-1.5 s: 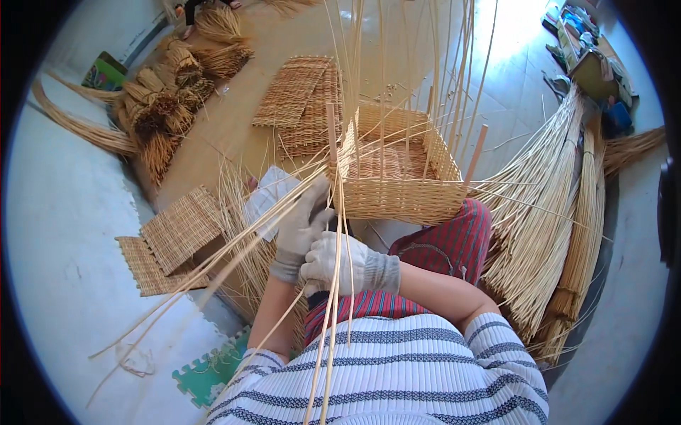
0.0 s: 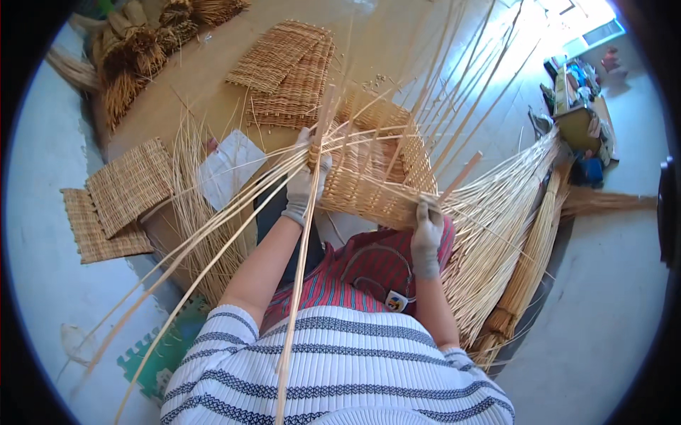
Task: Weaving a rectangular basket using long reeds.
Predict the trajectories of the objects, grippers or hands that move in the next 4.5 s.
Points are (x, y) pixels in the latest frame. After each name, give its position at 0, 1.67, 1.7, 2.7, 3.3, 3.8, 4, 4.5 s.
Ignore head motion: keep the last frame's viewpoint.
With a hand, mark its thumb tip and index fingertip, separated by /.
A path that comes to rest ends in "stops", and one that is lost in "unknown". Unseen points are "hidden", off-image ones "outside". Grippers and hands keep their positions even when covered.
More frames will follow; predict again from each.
rectangular woven reed basket: (372, 168) (369, 161) (367, 162) (377, 165) (400, 176) (382, 165) (371, 155) (378, 163)
left hand: (328, 162)/(310, 144) (338, 195)/(342, 198) (337, 195)/(341, 198) (280, 170)/(276, 158) (286, 181)/(293, 174) (346, 179)/(334, 155) (341, 159)/(341, 140) (354, 170)/(344, 153)
right hand: (424, 198)/(425, 191) (418, 158)/(415, 161) (417, 156)/(413, 159) (282, 240)/(273, 216) (391, 170)/(394, 160) (419, 177)/(420, 174) (401, 133)/(406, 117) (375, 179)/(380, 173)

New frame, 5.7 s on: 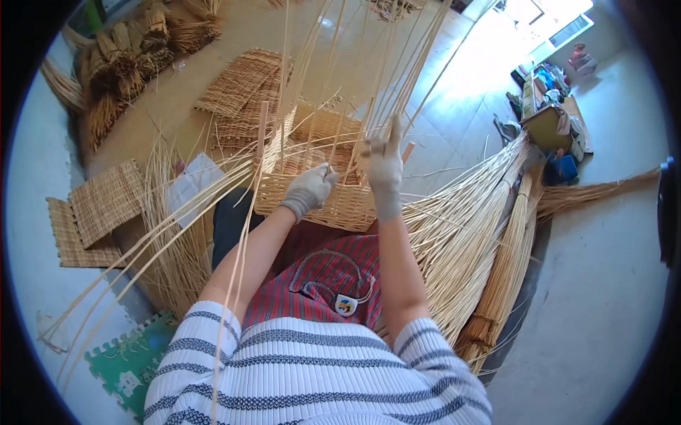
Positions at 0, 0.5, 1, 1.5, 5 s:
rectangular woven reed basket: (319, 170) (324, 174) (321, 174) (322, 169) (337, 172)
left hand: (339, 169)/(332, 176) (340, 183)/(336, 176) (359, 170)/(356, 159) (380, 204)/(387, 168) (276, 169)/(274, 157)
right hand: (374, 144)/(391, 117) (408, 176)/(419, 165) (411, 193)/(407, 189) (445, 186)/(447, 178) (296, 163)/(301, 165)

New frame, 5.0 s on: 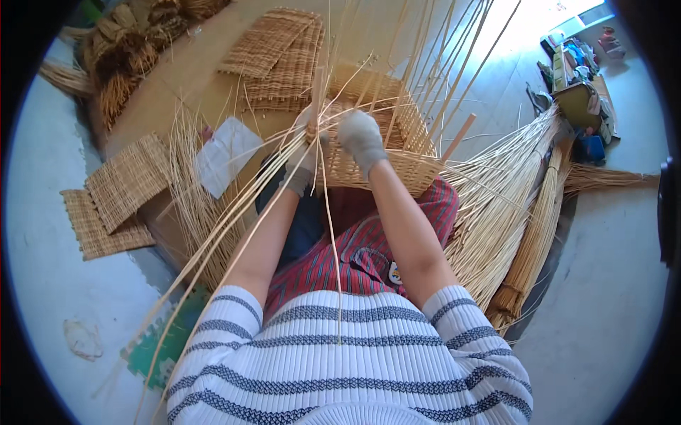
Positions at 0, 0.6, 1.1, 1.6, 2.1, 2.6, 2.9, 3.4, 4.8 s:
rectangular woven reed basket: (375, 133) (365, 131) (356, 133) (368, 134) (368, 137) (370, 138) (367, 137) (364, 131) (360, 134)
left hand: (306, 132)/(303, 120) (358, 139)/(349, 147) (378, 169)/(395, 137) (343, 181)/(341, 164) (287, 160)/(289, 134) (307, 153)/(296, 145) (317, 162)/(313, 140) (330, 139)/(327, 115) (295, 173)/(288, 165)
right hand: (332, 126)/(336, 128) (386, 130)/(402, 111) (426, 108)/(437, 86) (350, 133)/(355, 122) (313, 88)/(319, 85) (363, 120)/(355, 117) (386, 152)/(381, 150) (400, 129)/(415, 116) (300, 207)/(292, 189)

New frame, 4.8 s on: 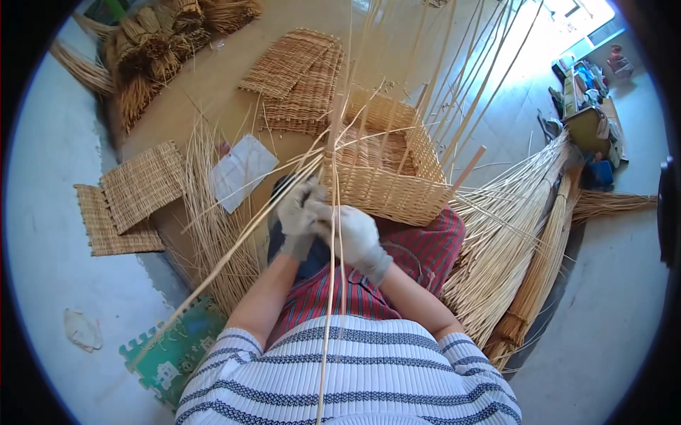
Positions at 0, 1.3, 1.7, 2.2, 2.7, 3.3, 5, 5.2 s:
left hand: (320, 192)/(313, 183) (341, 159)/(335, 143) (360, 187)/(354, 172) (384, 159)/(372, 153) (401, 194)/(423, 169) (349, 176)/(335, 169) (392, 194)/(407, 167) (386, 195)/(403, 167)
right hand: (322, 224)/(316, 207) (351, 148)/(373, 123) (411, 192)/(410, 178) (440, 145)/(461, 128) (450, 145)/(458, 120) (412, 202)/(412, 187) (424, 189)/(429, 180) (425, 153)/(437, 132)

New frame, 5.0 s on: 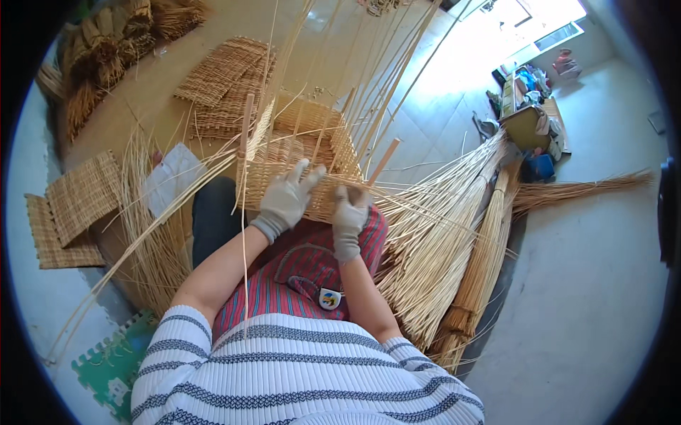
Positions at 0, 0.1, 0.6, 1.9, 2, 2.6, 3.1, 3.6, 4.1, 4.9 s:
left hand: (309, 193)/(321, 165) (305, 195)/(318, 166) (332, 156)/(317, 159) (373, 148)/(377, 132) (376, 153)/(381, 133) (236, 185)/(230, 181) (260, 173)/(254, 146) (257, 160)/(247, 144) (295, 164)/(291, 143) (317, 185)/(339, 169)
right hand: (341, 187)/(347, 178) (340, 150)/(351, 129) (374, 187)/(370, 183) (352, 167)/(365, 169) (354, 167)/(365, 169) (274, 201)/(274, 184) (305, 183)/(302, 179) (315, 192)/(315, 172) (323, 143)/(341, 117) (358, 199)/(368, 178)

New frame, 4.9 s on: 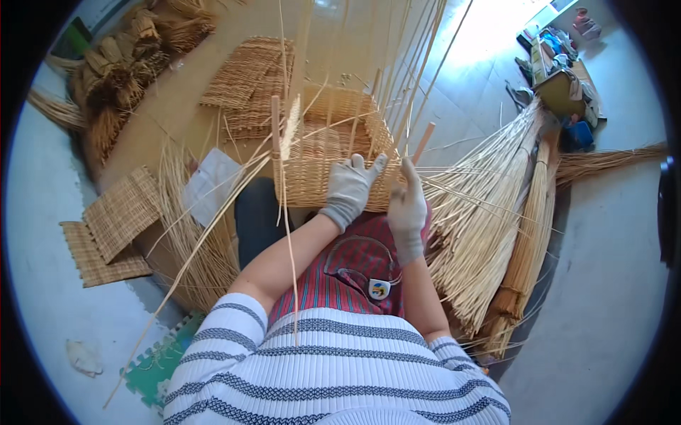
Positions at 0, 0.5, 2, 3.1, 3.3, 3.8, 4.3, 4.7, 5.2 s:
left hand: (357, 175)/(377, 156) (358, 173)/(371, 156) (281, 178)/(273, 157) (342, 179)/(356, 151) (369, 180)/(386, 155) (337, 179)/(334, 168) (274, 172)/(274, 158) (290, 163)/(291, 152) (305, 174)/(295, 163)
right hand: (400, 186)/(408, 163) (435, 190)/(440, 176) (343, 157)/(337, 158) (391, 122)/(410, 97) (428, 169)/(429, 161) (389, 184)/(392, 169) (272, 219)/(262, 205) (328, 158)/(333, 138) (370, 166)/(370, 156)

